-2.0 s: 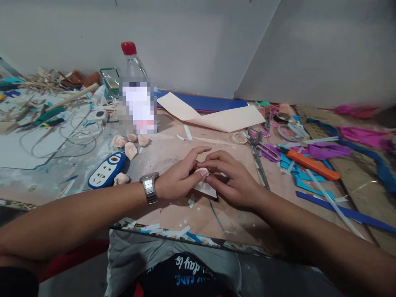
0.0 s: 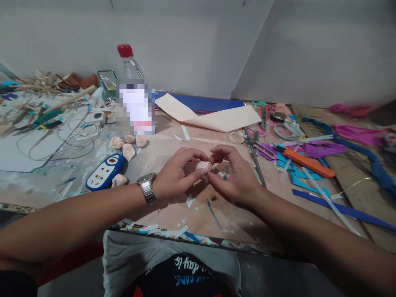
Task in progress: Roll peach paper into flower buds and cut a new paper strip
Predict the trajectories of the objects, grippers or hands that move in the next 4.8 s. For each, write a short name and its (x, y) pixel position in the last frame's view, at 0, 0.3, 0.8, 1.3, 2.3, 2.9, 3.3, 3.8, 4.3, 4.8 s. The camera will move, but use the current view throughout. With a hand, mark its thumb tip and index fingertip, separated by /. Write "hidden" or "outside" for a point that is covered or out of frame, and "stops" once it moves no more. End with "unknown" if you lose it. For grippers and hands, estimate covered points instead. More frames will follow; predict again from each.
small peach paper piece: (204, 167) (198, 166) (200, 167) (202, 166) (206, 161) (208, 158) (207, 158) (205, 169) (206, 169) (203, 162)
left hand: (207, 170)/(207, 160) (203, 159)/(200, 154) (205, 159)/(201, 157) (206, 160)/(202, 158) (212, 171)/(200, 159) (206, 163)/(196, 166) (204, 163)/(194, 158) (210, 175)/(207, 179) (213, 173)/(210, 184) (212, 167)/(204, 177)
right hand: (207, 170)/(211, 152) (203, 177)/(211, 153) (207, 168)/(208, 168) (207, 165)/(210, 168) (213, 163)/(211, 153) (214, 159)/(213, 149) (213, 159)/(211, 150) (208, 167)/(201, 161) (208, 168)/(201, 159) (202, 169)/(205, 169)

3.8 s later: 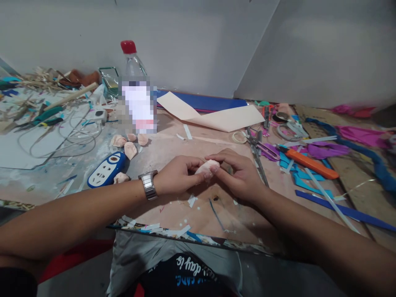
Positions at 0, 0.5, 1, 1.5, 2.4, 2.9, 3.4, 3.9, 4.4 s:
small peach paper piece: (209, 168) (209, 168) (207, 162) (208, 162) (210, 162) (211, 161) (211, 160) (210, 162) (208, 155)
left hand: (213, 175)/(210, 179) (217, 173)/(213, 184) (215, 167)/(207, 177) (215, 169)/(209, 179) (210, 168)/(204, 171) (210, 170)/(203, 172) (210, 168)/(201, 170) (210, 164)/(201, 173) (205, 155)/(199, 164)
right hand: (211, 166)/(204, 161) (212, 167)/(204, 158) (206, 168)/(208, 169) (207, 168)/(208, 168) (209, 166)/(208, 166) (210, 164)/(209, 163) (208, 165)/(207, 168) (210, 164)/(212, 172) (221, 158)/(220, 170)

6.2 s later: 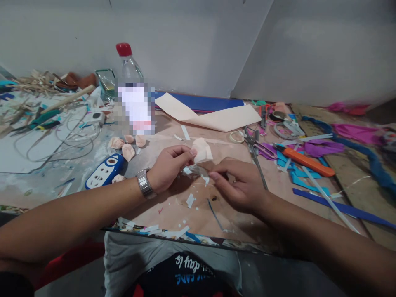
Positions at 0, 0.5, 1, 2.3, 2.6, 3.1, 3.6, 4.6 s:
small peach paper piece: (202, 151) (210, 163) (208, 164) (206, 164) (205, 163) (207, 163) (206, 161) (202, 159)
left hand: (199, 151)/(193, 162) (208, 167)/(201, 172) (209, 166)/(202, 174) (206, 165)/(198, 176) (207, 166)/(199, 176) (209, 167)/(205, 179) stops
right hand: (211, 173)/(208, 174) (205, 168)/(205, 169) (207, 167)/(205, 166) (206, 166)/(206, 173) (204, 166)/(205, 173) (204, 167)/(204, 172) (204, 165)/(206, 162) (206, 168)/(208, 162)

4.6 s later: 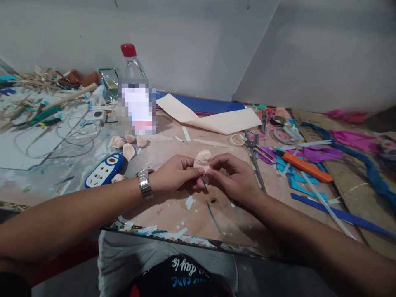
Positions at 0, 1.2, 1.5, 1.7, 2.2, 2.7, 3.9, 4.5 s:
small peach paper piece: (202, 162) (205, 166) (210, 171) (211, 173) (210, 171) (209, 179) (206, 176) (207, 179)
left hand: (210, 170)/(205, 179) (208, 177)/(201, 187) (205, 174)/(198, 182) (206, 170)/(201, 177) (209, 169)/(203, 175) (211, 175)/(202, 180) (208, 169)/(206, 175) (210, 174)/(208, 179)
right hand: (206, 171)/(208, 165) (203, 174)/(207, 153) (202, 179)/(201, 161) (201, 179)/(204, 170) (204, 174)/(207, 174) (206, 170)/(208, 167) (209, 170)/(206, 169) (207, 171)/(205, 165)

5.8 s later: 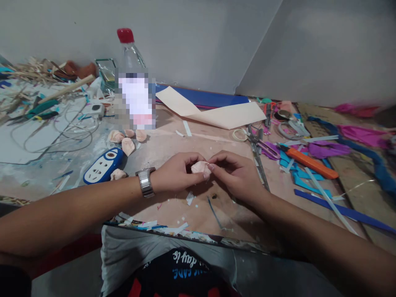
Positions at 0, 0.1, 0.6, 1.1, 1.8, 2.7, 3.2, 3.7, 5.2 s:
left hand: (211, 176)/(206, 173) (212, 179)/(206, 173) (214, 176)/(208, 176) (219, 176)/(211, 182) (210, 165)/(210, 174) (216, 177)/(210, 176) (210, 163)/(207, 174) (207, 162)/(206, 172) (212, 165)/(208, 174)
right hand: (207, 165)/(206, 165) (208, 164)/(208, 163) (210, 165)/(208, 167) (207, 167)/(205, 168) (210, 167)/(205, 165) (207, 169)/(206, 168) (215, 169)/(203, 165) (207, 172)/(205, 167) (210, 171)/(207, 172)

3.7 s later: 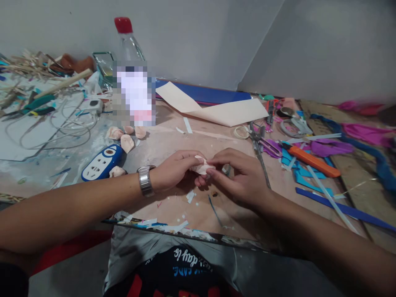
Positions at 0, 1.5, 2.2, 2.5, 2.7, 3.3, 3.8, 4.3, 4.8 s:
small peach paper piece: (203, 167) (201, 164) (200, 164) (201, 164) (201, 164) (201, 163) (204, 160) stops
left hand: (208, 160)/(207, 169) (213, 163)/(209, 172) (212, 163)/(209, 173) (212, 163)/(210, 171) (209, 165)/(209, 172) (216, 176)/(212, 158) (214, 172)/(213, 155) (215, 169)/(212, 154) (216, 168)/(212, 155)
right hand: (209, 170)/(207, 165) (211, 169)/(208, 170) (208, 167)/(209, 166) (207, 164)/(210, 164) (208, 164)/(210, 164) (209, 163)/(209, 160) (212, 161)/(214, 160) (212, 162)/(213, 158) (209, 166)/(211, 159)

